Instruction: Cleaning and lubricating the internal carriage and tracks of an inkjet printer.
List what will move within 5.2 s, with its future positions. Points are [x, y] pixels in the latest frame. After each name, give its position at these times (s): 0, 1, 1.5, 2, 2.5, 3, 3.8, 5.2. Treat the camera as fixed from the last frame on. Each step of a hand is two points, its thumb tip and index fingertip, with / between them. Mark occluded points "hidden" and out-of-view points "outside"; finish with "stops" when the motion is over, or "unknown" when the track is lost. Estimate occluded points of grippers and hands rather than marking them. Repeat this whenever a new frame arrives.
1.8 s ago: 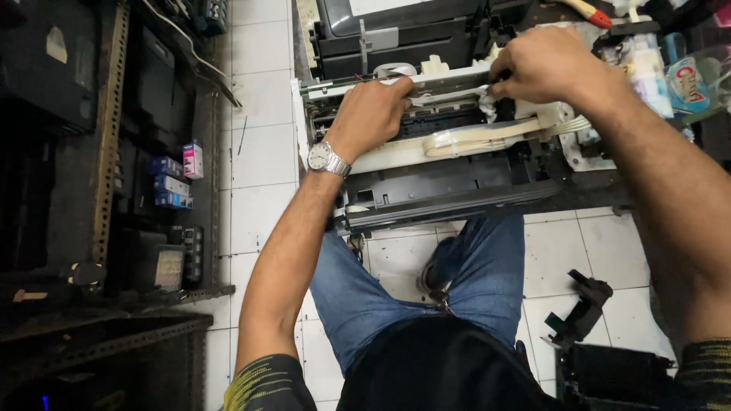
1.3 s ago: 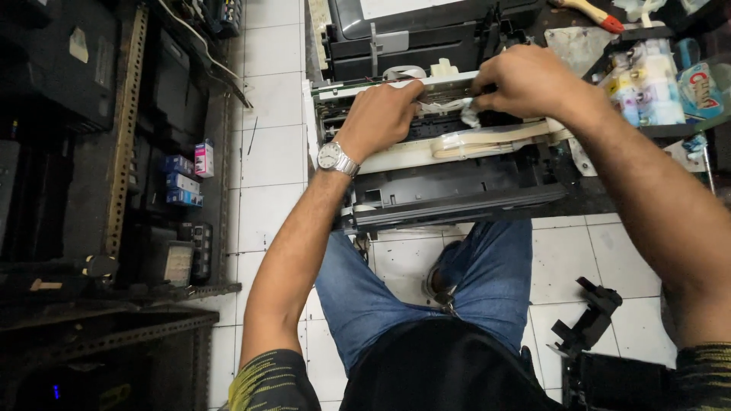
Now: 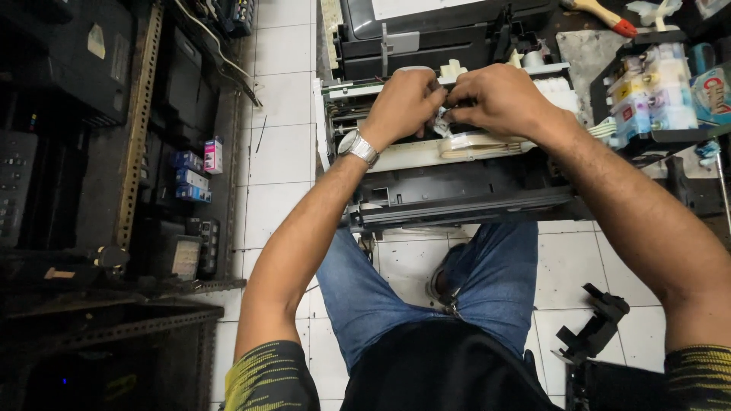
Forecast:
crumpled white tissue: [442, 122] [442, 129] [444, 129] [446, 134] [451, 134] [454, 132] [452, 121] [441, 132]
flat grey-white ribbon cable: [440, 107] [430, 111] [432, 112] [434, 116] [438, 112] [454, 117] hidden [439, 111]
left hand: [440, 94]/[433, 106] [340, 341]/[340, 343] [338, 332]/[337, 335] [324, 307]/[320, 313] [372, 176]/[375, 161] [441, 105]/[434, 107] [431, 117]/[434, 110] [494, 137]/[492, 149]
right hand: [453, 118]/[456, 108] [454, 123]/[459, 109] [456, 122]/[462, 112] [460, 124]/[463, 116] [461, 123]/[474, 117] [467, 124]/[470, 114] [459, 119]/[468, 113] [451, 130]/[469, 112]

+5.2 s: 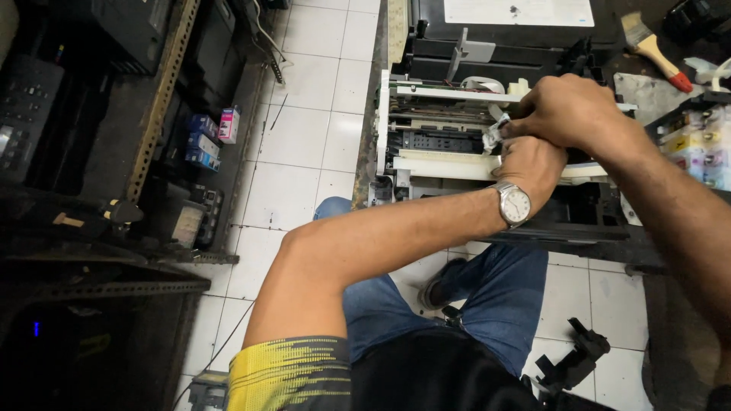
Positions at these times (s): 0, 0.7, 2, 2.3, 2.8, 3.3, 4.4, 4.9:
crumpled white tissue: [493, 135] [475, 126] [546, 137] [541, 136] [566, 127] [596, 131] [514, 124] [521, 129]
flat grey-white ribbon cable: [497, 113] hidden [522, 122] [520, 120] [529, 124] [550, 114] [503, 119] [550, 120]
left hand: [537, 152]/[533, 164] [548, 152]/[542, 162] [495, 101]/[494, 105] [489, 109]/[490, 110] [488, 120]/[489, 119] [502, 114]/[502, 114] [497, 127]/[514, 92] [502, 120]/[513, 97]
right hand: [507, 135]/[527, 120] [491, 111]/[517, 109] [567, 137]/[567, 124] [552, 134]/[564, 116] [593, 107]/[602, 100] [621, 123]/[635, 115] [528, 128]/[523, 132] [548, 98]/[550, 93]

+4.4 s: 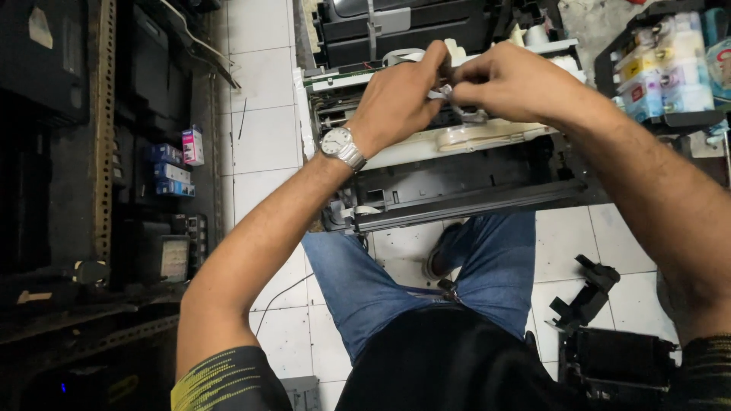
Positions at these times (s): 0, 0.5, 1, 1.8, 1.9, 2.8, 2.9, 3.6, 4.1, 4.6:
crumpled white tissue: [448, 96] [455, 99] [445, 106] [451, 113] [451, 112] [505, 101] [483, 105] [505, 100] [459, 108] [458, 105]
flat grey-white ribbon cable: [435, 94] [481, 83] [435, 94] [439, 94] [438, 93] [465, 89] [455, 93] [465, 89] [443, 91] [444, 93]
left hand: [433, 102]/[437, 63] [434, 95]/[437, 69] [431, 95]/[434, 69] [435, 95]/[437, 69] [432, 95]/[436, 69] [430, 96]/[429, 76] stops
right hand: [461, 97]/[460, 101] [472, 61]/[475, 54] [458, 89]/[460, 76] [453, 100]/[462, 81] [456, 99]/[470, 84] [513, 82]/[518, 71] [491, 92]/[495, 78] [515, 79]/[522, 68] [468, 93]/[468, 81] [470, 92]/[473, 82]

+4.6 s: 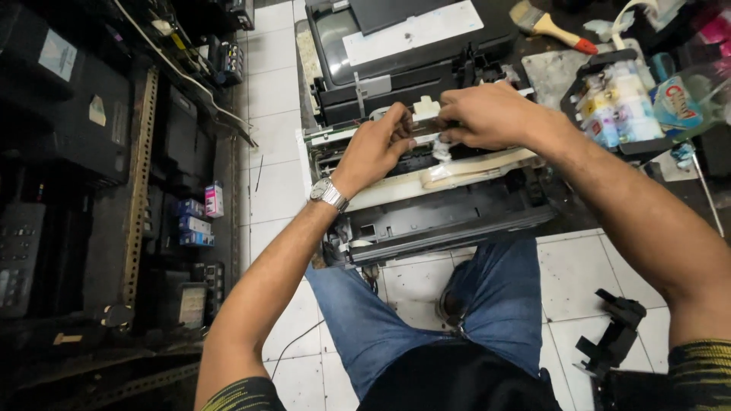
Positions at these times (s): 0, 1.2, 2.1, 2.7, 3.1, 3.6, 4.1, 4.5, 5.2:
crumpled white tissue: [441, 148] [450, 149] [476, 132] [536, 104] [535, 109] [485, 118] [438, 122] [439, 150] [448, 138]
flat grey-white ribbon cable: [425, 139] [430, 139] [445, 134] [458, 132] [455, 129] [446, 135] [437, 139] [427, 134] [433, 125]
left hand: [412, 141]/[409, 128] [412, 143]/[407, 126] [411, 133]/[407, 127] [414, 131]/[407, 136] [412, 129]/[413, 126] [410, 133]/[409, 128] [418, 139]/[415, 133] [420, 137]/[413, 129] [419, 124]/[411, 122]
right hand: [450, 137]/[453, 128] [454, 137]/[458, 126] [499, 119]/[499, 109] [572, 95]/[562, 79] [545, 110]/[550, 83] [482, 114]/[483, 100] [449, 119]/[452, 111] [436, 141]/[436, 138] [458, 122]/[460, 112]

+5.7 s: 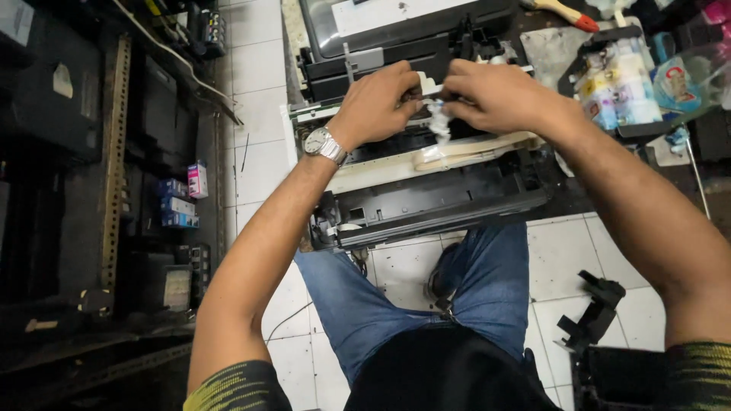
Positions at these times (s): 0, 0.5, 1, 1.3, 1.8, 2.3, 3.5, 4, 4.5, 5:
crumpled white tissue: [439, 120] [424, 123] [468, 115] [470, 113] [446, 128] [418, 124] [510, 90] [501, 95] [473, 91] [432, 85]
flat grey-white ribbon cable: [426, 104] [433, 104] [440, 105] [441, 105] [420, 125] [395, 119] [444, 104] [446, 108] [437, 114] [396, 110]
left hand: [416, 103]/[410, 96] [416, 105]/[411, 100] [419, 106]/[411, 99] [415, 108]/[408, 102] [393, 115]/[392, 110] [380, 139]/[393, 128] [398, 121]/[390, 126] [399, 121]/[391, 131] [405, 117]/[392, 125] [411, 136]/[404, 116]
right hand: [450, 108]/[454, 95] [432, 113]/[435, 104] [479, 102]/[484, 90] [481, 102]/[487, 91] [457, 122]/[465, 107] [430, 116]/[439, 107] [513, 82]/[507, 65] [507, 83]/[494, 69] [464, 83]/[467, 88] [438, 90]/[440, 72]

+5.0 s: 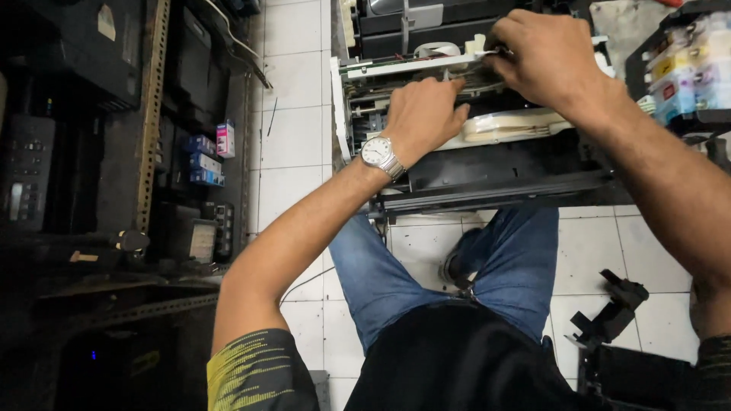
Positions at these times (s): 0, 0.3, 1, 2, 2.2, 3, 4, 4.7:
crumpled white tissue: [491, 53] [479, 45] [477, 80] [507, 101] [493, 100] [486, 95] [447, 101] [462, 101]
flat grey-white ribbon cable: [448, 78] [452, 79] [457, 80] [484, 85] [483, 82] hidden [437, 87] [449, 90]
left hand: [460, 108]/[454, 85] [455, 113]/[458, 95] [448, 116]/[468, 75] [461, 81]/[452, 83] [464, 87]/[458, 83] [470, 75]/[475, 64] [525, 168]/[522, 158] [485, 153]/[472, 151]
right hand: [497, 59]/[503, 38] [491, 66]/[488, 49] [491, 91]/[493, 80] [502, 82]/[504, 80] [502, 77]/[503, 81] [498, 83]/[496, 80] [456, 91]/[458, 78] [470, 91]/[481, 84]

